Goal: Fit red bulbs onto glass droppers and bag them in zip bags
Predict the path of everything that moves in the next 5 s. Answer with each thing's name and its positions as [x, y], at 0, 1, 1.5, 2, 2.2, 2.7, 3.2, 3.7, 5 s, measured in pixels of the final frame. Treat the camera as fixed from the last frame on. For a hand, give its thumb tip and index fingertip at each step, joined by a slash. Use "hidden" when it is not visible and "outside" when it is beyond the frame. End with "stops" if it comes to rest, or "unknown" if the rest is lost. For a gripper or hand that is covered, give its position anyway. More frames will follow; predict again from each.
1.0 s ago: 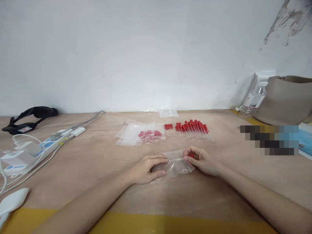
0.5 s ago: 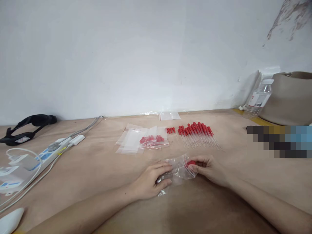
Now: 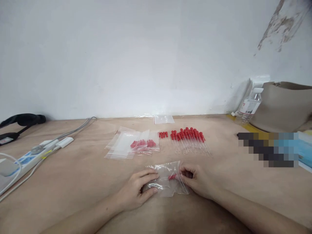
clear zip bag: [167, 179] [171, 181] [172, 171] [170, 170] [170, 173] [171, 173] [173, 174] [173, 174] [170, 174]
glass dropper with red bulb: hidden hidden [194, 150] [184, 161] [178, 165] [171, 168] [171, 171] stops
glass dropper with red bulb: hidden hidden hidden hidden hidden hidden hidden [165, 136] [180, 169]
left hand: [156, 189]/[162, 176] [153, 188]/[163, 177] [157, 177]/[162, 169] [157, 178]/[160, 161] [157, 180]/[161, 162] [158, 180]/[161, 163] [158, 181]/[163, 169] [158, 181]/[163, 170] [158, 181]/[162, 165]

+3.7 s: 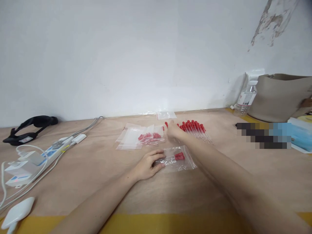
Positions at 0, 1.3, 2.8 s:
glass dropper with red bulb: [168, 128] [183, 153] [175, 154]
right hand: [168, 131]/[170, 124] [190, 154]/[187, 151] [174, 130]/[176, 128]

